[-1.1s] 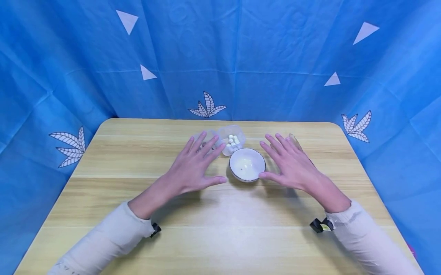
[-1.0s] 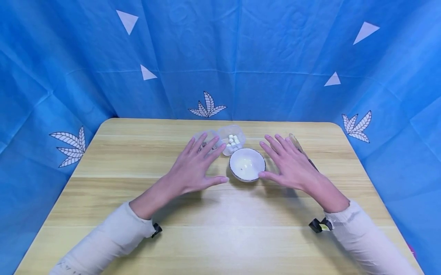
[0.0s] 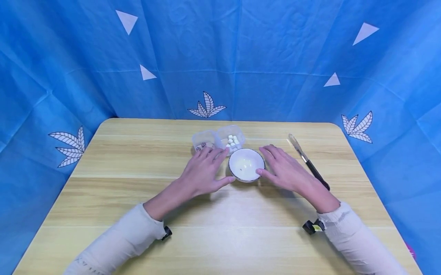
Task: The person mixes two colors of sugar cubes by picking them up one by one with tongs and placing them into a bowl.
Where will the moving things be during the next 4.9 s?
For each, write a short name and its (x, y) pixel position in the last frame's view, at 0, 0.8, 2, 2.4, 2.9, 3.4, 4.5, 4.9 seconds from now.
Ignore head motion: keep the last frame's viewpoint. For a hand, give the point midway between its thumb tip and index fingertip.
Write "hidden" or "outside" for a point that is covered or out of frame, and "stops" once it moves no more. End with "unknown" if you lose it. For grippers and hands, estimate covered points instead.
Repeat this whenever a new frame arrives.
white ceramic bowl with dark rim: (247, 165) (247, 165) (246, 165) (246, 165) (245, 168) (244, 168) (232, 170) (230, 170)
left hand: (229, 164) (230, 162) (230, 162) (229, 162) (229, 163) (226, 164) (214, 166) (213, 165)
right hand: (256, 159) (258, 158) (256, 158) (256, 160) (256, 163) (255, 163) (243, 165) (242, 165)

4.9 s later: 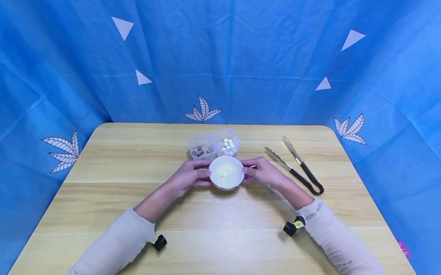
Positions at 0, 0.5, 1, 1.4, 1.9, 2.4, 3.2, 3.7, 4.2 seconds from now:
metal tongs with black handle: (296, 167) (296, 167) (296, 167) (296, 167) (296, 167) (296, 167) (296, 166) (297, 161) (298, 152)
right hand: (237, 168) (238, 168) (252, 164) (269, 160) (288, 161) (296, 165) (294, 167) (296, 160) (296, 151)

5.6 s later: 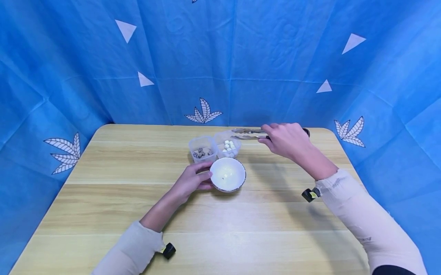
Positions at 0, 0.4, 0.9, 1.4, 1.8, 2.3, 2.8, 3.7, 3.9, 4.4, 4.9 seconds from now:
metal tongs with black handle: (269, 134) (259, 132) (250, 132) (247, 133) (246, 134) (247, 134) (253, 134) (264, 142) (263, 149) (262, 155) (264, 140)
white sugar cube: hidden hidden hidden hidden hidden hidden (227, 141) (228, 145) (225, 153) (226, 179) (226, 179)
right hand: (260, 136) (253, 137) (243, 136) (243, 136) (242, 137) (241, 139) (245, 137) (258, 148) (258, 155) (256, 160) (253, 144)

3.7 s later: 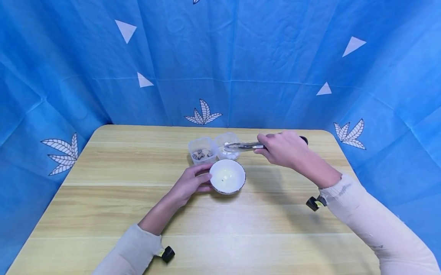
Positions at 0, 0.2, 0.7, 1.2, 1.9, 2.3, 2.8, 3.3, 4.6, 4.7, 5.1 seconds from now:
metal tongs with black handle: (265, 144) (263, 151) (262, 157) (265, 142) (251, 132) (246, 134) (245, 136) (247, 135) (263, 152) (264, 152) (263, 148)
white sugar cube: (228, 147) (225, 154) (225, 181) stops
white sugar cube: hidden hidden hidden hidden hidden hidden hidden (224, 147) (227, 161) (227, 162) (227, 185)
right hand: (258, 150) (259, 157) (257, 162) (253, 146) (240, 136) (239, 139) (238, 143) (240, 140) (253, 157) (254, 158) (253, 152)

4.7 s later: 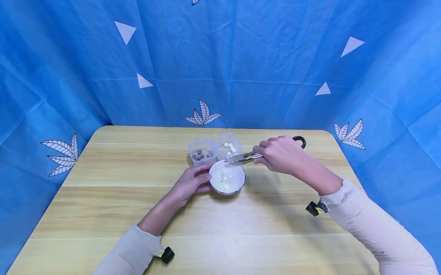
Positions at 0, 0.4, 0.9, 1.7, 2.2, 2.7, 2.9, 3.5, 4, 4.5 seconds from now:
metal tongs with black handle: (263, 152) (263, 148) (257, 136) (246, 132) (245, 131) (244, 133) stops
white sugar cube: (227, 162) (226, 186) stops
right hand: (253, 158) (252, 152) (246, 138) (241, 134) (241, 135) (240, 137) (240, 139) (241, 138) (241, 138) (238, 133)

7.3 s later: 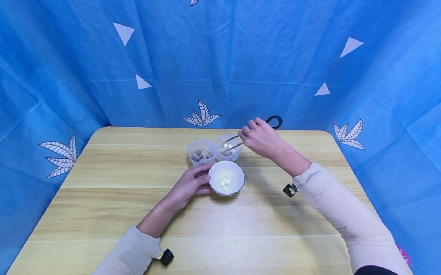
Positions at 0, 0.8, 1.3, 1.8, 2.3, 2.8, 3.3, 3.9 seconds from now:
metal tongs with black handle: (250, 136) (245, 137) (244, 136) (242, 135) (245, 137) (258, 138) (265, 152) (264, 155)
white sugar cube: (226, 146) (226, 146) (225, 146) (224, 147) (224, 147) (227, 146) (231, 161) (220, 179)
right hand: (241, 131) (239, 133) (238, 134) (237, 134) (238, 134) (248, 137) (253, 153) (252, 156)

